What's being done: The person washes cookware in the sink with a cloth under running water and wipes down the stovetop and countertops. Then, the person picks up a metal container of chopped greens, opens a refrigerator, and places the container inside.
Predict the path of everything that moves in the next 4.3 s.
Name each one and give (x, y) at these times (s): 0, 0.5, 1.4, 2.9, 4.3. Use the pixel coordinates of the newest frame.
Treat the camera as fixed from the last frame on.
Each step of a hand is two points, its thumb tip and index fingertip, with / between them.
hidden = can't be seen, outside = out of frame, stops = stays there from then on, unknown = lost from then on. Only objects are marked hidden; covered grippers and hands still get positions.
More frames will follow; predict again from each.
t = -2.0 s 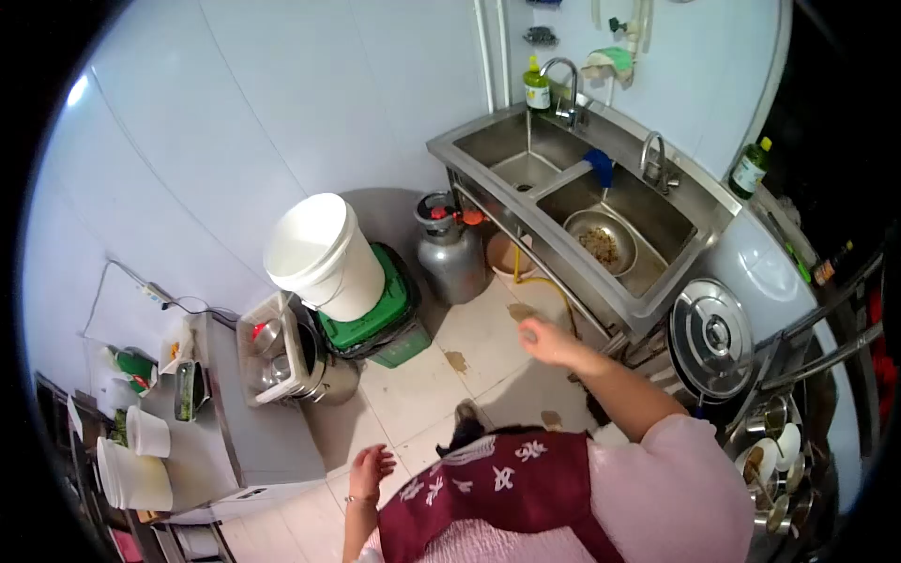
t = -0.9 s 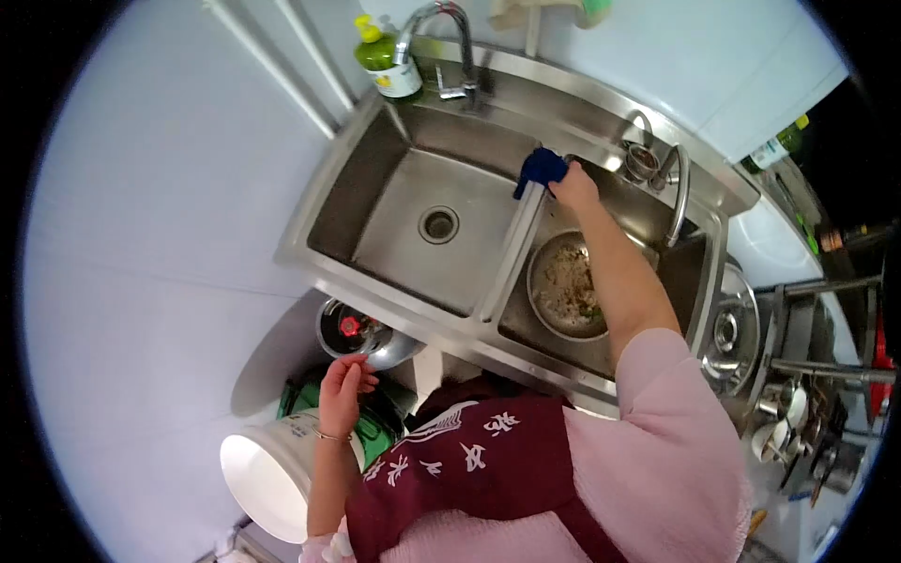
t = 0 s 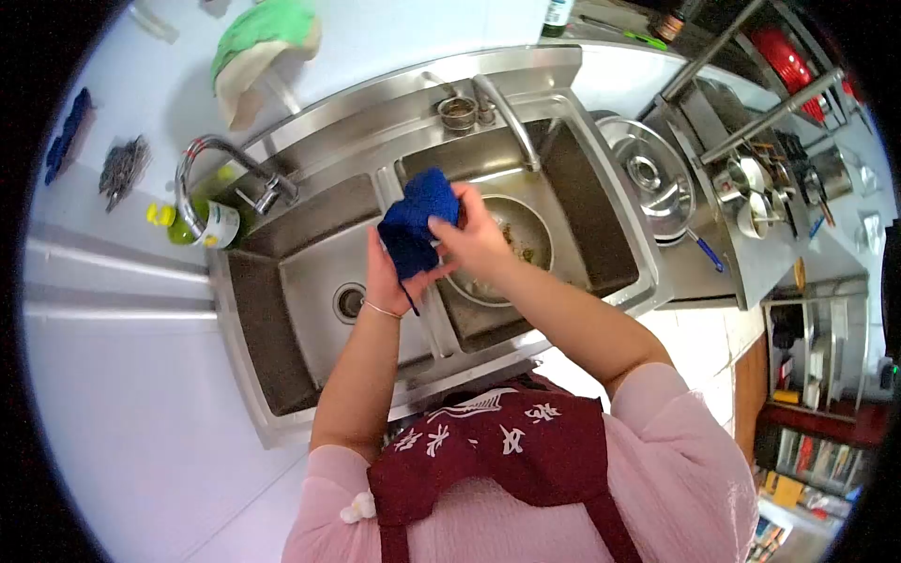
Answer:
blue cloth: (417, 225) (487, 259) (485, 225) (483, 239) (541, 558)
left hand: (379, 222)/(431, 215) (515, 264)/(521, 258) (497, 238)/(487, 233) (500, 266)/(478, 243) outside/(544, 560)
right hand: (433, 223)/(440, 196) (510, 260)/(484, 237) (523, 238)/(526, 199) (562, 190)/(527, 173) (596, 341)/(581, 318)

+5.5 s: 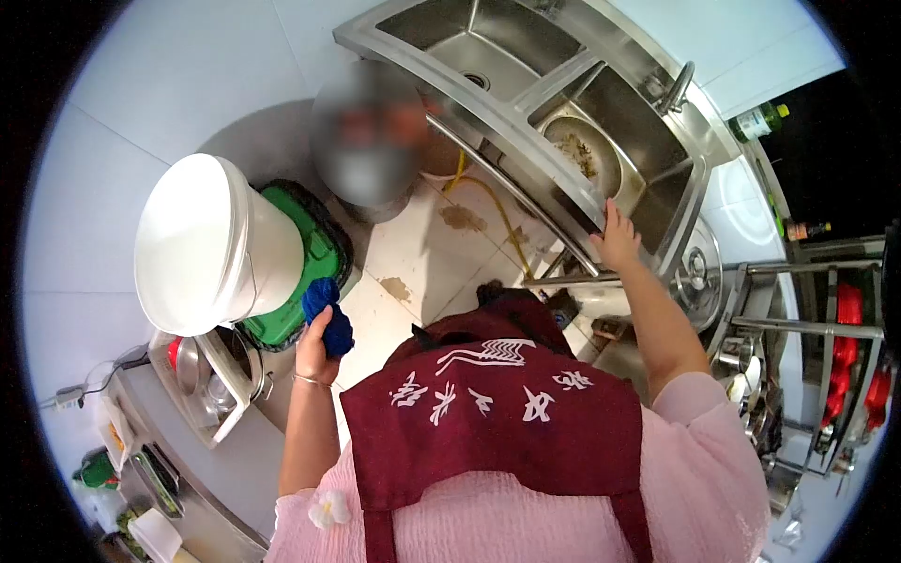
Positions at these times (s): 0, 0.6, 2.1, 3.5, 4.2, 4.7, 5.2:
blue cloth: (328, 314) (319, 315) (319, 312) (325, 352) (340, 339) (350, 329) (409, 307)
left hand: (327, 307)/(334, 310) (319, 311)/(324, 306) (319, 305)/(325, 310) (323, 348)/(330, 346) (340, 334)/(346, 334) (351, 323)/(355, 323) (419, 305)/(417, 302)

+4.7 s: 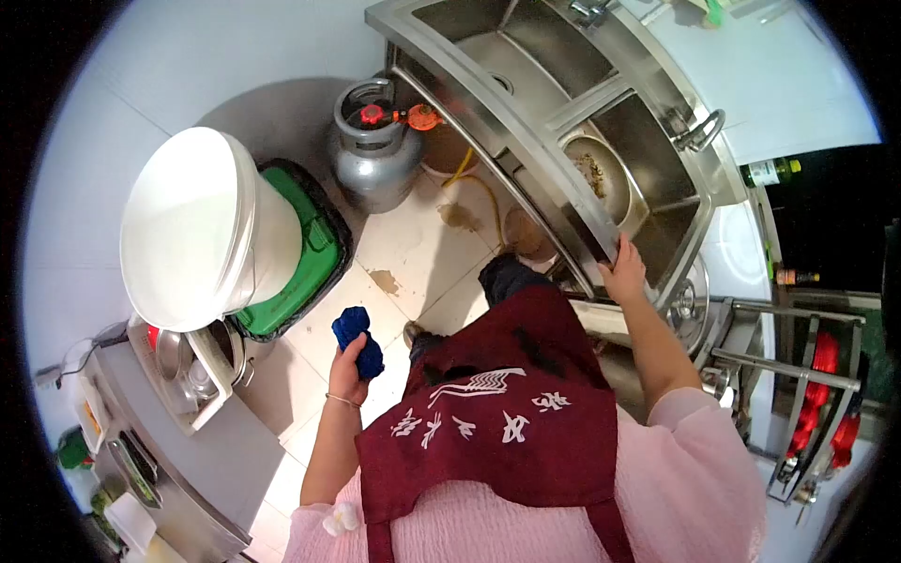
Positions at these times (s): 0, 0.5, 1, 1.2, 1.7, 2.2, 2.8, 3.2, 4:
blue cloth: (359, 341) (427, 326) (604, 426) (627, 514) (625, 561) (673, 530) (694, 513) (700, 480) (689, 485)
left hand: (362, 335)/(364, 334) (439, 326)/(433, 320) (609, 444)/(598, 415) (621, 529)/(625, 504) (637, 549)/(637, 547) (688, 512)/(694, 511) (669, 489)/(680, 467) (658, 482)/(670, 460) (667, 482)/(676, 464)
right hand: (603, 267)/(625, 233) (610, 268)/(632, 237) (612, 466)/(612, 450) (620, 536)/(620, 519) outside (656, 549)/(658, 541) (688, 514)/(695, 513) (700, 479)/(705, 475) (674, 502)/(680, 494)

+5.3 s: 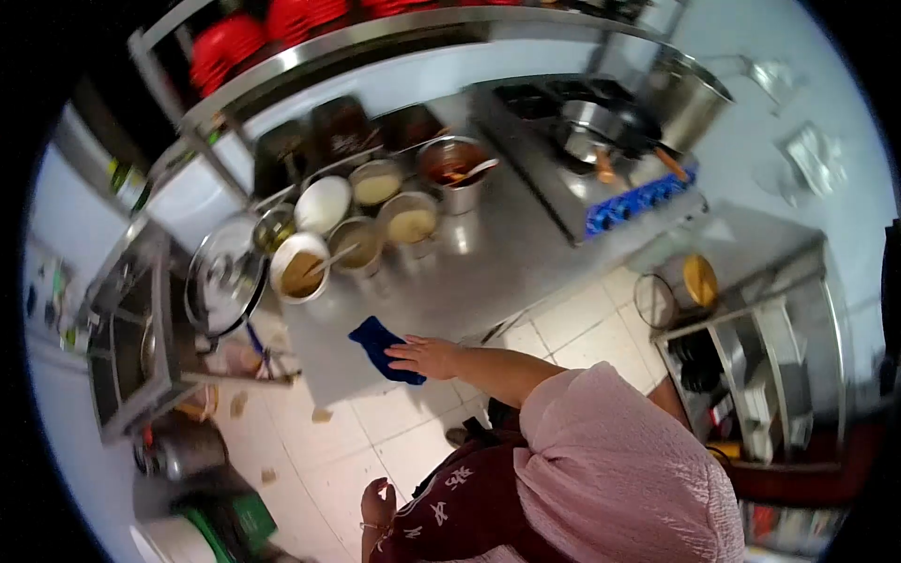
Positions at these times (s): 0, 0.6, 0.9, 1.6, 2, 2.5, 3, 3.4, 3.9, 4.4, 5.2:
blue cloth: (386, 349) (605, 251) (656, 226) (697, 192) (704, 197) (692, 159) (671, 152) (649, 161) (613, 180) (561, 264) (541, 251)
left hand: (391, 485)/(385, 481) (485, 346)/(475, 332) (540, 301)/(502, 284) (526, 309)/(491, 289) (524, 312)/(483, 290) (519, 311)/(481, 293) (515, 318)/(475, 297) (525, 306)/(485, 290) (535, 299)/(501, 290) (504, 319)/(482, 304) (495, 434)/(502, 427)
right hand: (417, 367)/(391, 363) (609, 269)/(609, 250) (658, 231)/(662, 216) (694, 191)/(701, 192) (717, 175)/(717, 185) (689, 165)/(692, 157) (669, 165)/(667, 155) (650, 178)/(646, 166) (604, 200)/(595, 187) (567, 238)/(558, 228) (534, 323)/(527, 328)

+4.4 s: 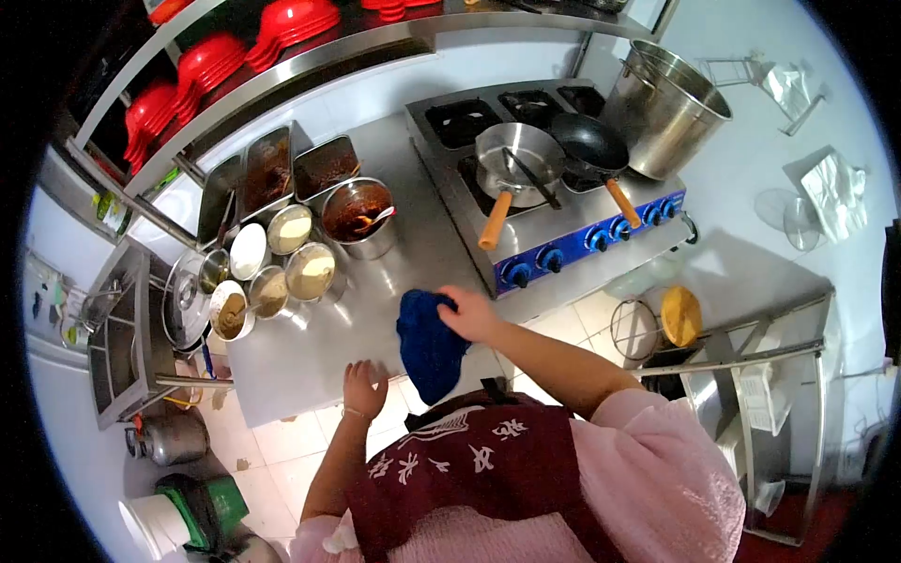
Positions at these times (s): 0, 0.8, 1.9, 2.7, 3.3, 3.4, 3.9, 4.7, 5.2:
blue cloth: (429, 342) (428, 317) (308, 557) outside outside outside outside outside outside
left hand: (386, 381)/(369, 363) (379, 480)/(394, 472) outside outside outside outside outside outside outside
right hand: (440, 313)/(437, 298) (411, 392)/(412, 392) (296, 556)/(300, 557) outside outside outside outside outside outside

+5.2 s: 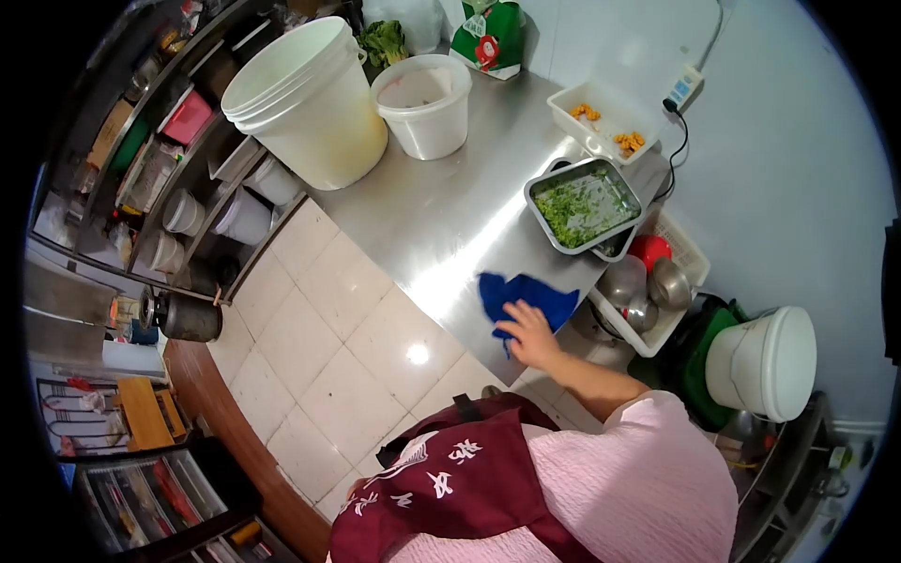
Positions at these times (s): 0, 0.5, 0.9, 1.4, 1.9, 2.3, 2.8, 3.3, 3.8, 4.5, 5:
blue cloth: (525, 304) (468, 273) (468, 273) (468, 273) (468, 273) (468, 273) (468, 273) (468, 273) hidden hidden hidden
metal tray of chopped greens: (583, 205) (583, 205) (585, 206) (589, 206) (584, 209) (583, 212) (386, 253) (190, 412) (168, 517) outside outside
left hand: (380, 476)/(378, 479) (386, 464)/(383, 467) (386, 461)/(382, 464) (383, 469)/(380, 472) (379, 483)/(377, 485) (376, 498)/(376, 499) (349, 525)/(352, 526) (229, 522)/(232, 516) (181, 540)/(178, 533) outside outside
right hand: (514, 340)/(502, 326) (577, 248)/(576, 252) (607, 230)/(602, 239) (582, 220)/(572, 222) (569, 234)/(565, 232) (580, 234)/(578, 230) (401, 301)/(399, 293) (191, 435)/(189, 429) (162, 505)/(163, 507) (167, 555)/(167, 554) (168, 551)/(167, 551)

